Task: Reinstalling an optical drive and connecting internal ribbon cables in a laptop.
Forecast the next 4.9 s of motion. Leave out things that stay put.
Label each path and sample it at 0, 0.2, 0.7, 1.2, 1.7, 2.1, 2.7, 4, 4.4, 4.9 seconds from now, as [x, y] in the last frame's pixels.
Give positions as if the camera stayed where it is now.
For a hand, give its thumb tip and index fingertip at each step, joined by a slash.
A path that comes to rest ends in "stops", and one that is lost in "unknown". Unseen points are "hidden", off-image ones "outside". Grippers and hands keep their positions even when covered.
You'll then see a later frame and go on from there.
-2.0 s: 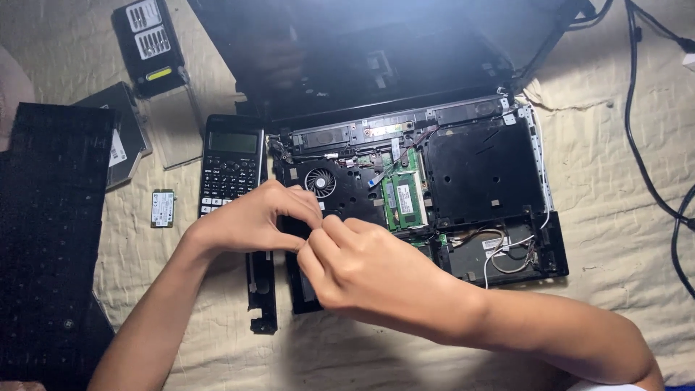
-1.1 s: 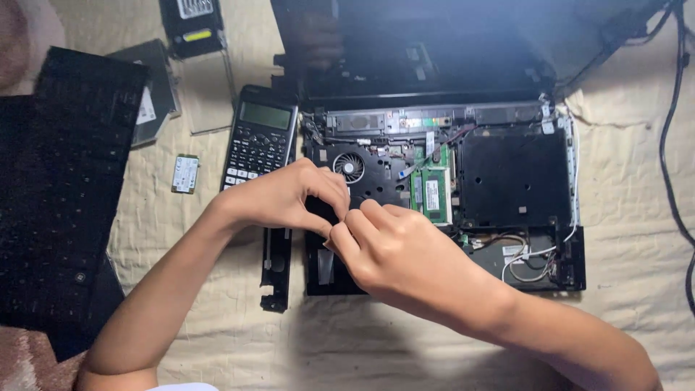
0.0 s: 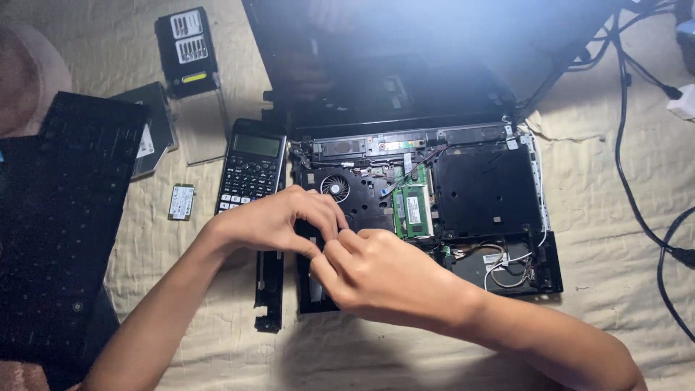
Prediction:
left hand: [321, 264]/[329, 254] [322, 263]/[332, 260] [330, 251]/[322, 240] [317, 259]/[324, 243] [312, 255]/[330, 240] [311, 266]/[331, 241] [316, 268]/[330, 245] [313, 261]/[321, 244] [319, 246]/[329, 235] [329, 239]/[330, 222]
right hand: [324, 264]/[334, 257] [336, 253]/[332, 246] [316, 246]/[332, 243] [321, 271]/[316, 247] [331, 273]/[304, 250] [327, 275]/[318, 264] [330, 269]/[325, 261] [312, 267]/[309, 247] [329, 240]/[320, 229] [330, 222]/[321, 216]

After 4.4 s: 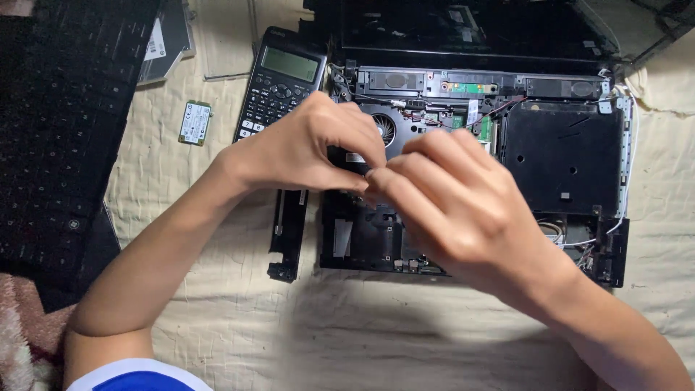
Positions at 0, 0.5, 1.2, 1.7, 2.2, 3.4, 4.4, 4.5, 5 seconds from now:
left hand: [360, 194]/[377, 182] [371, 188]/[377, 167] [358, 180]/[376, 162] [356, 182]/[374, 168] [352, 182]/[383, 173] [390, 198]/[410, 191] [384, 202]/[413, 196] stops
right hand: [383, 187]/[376, 172] [383, 166]/[376, 157] [367, 168]/[376, 162] [364, 172]/[375, 168] [362, 169]/[372, 162] [440, 223]/[425, 209] [425, 218]/[408, 206] [424, 218]/[409, 208] [391, 192]/[420, 194]

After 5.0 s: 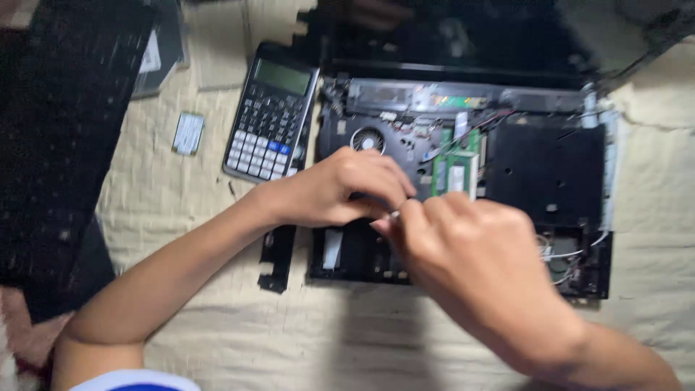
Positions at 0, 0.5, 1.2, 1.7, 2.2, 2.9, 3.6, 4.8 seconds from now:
small white-handled screwdriver: [394, 215] hidden hidden hidden hidden hidden hidden [379, 229]
left hand: [376, 215]/[401, 210] [371, 215]/[401, 206] [365, 214]/[404, 205] [374, 216]/[397, 212] [374, 222]/[401, 217] [372, 212]/[398, 210] [365, 217]/[385, 218] [386, 235]/[385, 227]
right hand: [381, 209]/[409, 211] [400, 227]/[408, 226] [411, 241]/[407, 224] [394, 221]/[424, 229] [411, 244]/[415, 235] [413, 224]/[420, 224] [402, 233]/[401, 224] unknown

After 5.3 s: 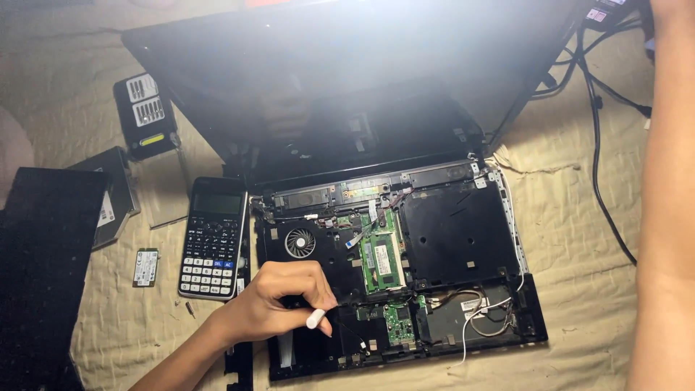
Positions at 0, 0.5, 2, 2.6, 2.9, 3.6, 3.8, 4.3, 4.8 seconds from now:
small white-handled screwdriver: [316, 318] [317, 318] hidden hidden hidden hidden hidden [322, 300] hidden
left hand: [325, 323]/[311, 317] [324, 321]/[311, 316] [313, 326]/[325, 318] [319, 320]/[312, 309] [315, 313]/[321, 300] [309, 322]/[328, 298] [310, 323]/[331, 296] [304, 303]/[335, 298] [318, 324]/[323, 299]

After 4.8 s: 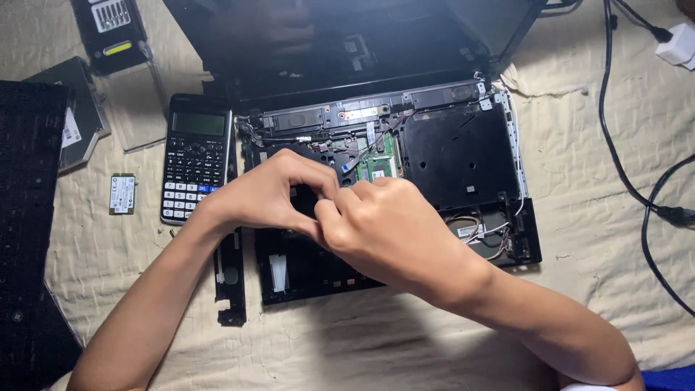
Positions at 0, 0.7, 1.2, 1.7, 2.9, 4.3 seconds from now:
left hand: [320, 239]/[324, 215] [315, 247]/[329, 222] [310, 232]/[336, 228] [319, 248]/[325, 220] [312, 241]/[324, 240] [316, 253]/[331, 233]
right hand: [315, 223]/[343, 219] [318, 234]/[327, 224] [338, 249]/[324, 234] [312, 222]/[332, 228] [337, 271]/[314, 247] [297, 242]/[341, 244]

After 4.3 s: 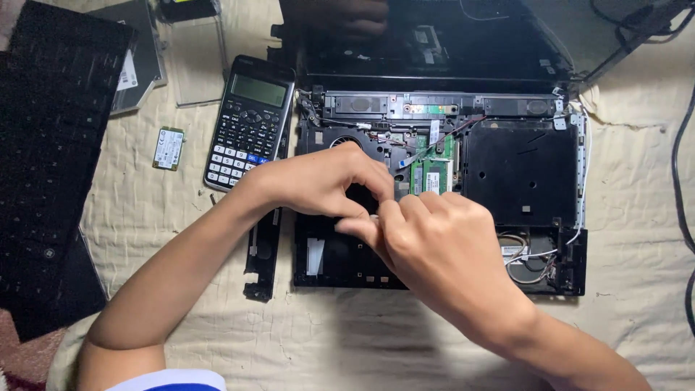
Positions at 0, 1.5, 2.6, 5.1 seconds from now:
right hand: [352, 222]/[397, 232] [361, 230]/[385, 241] [381, 251]/[369, 233] unknown

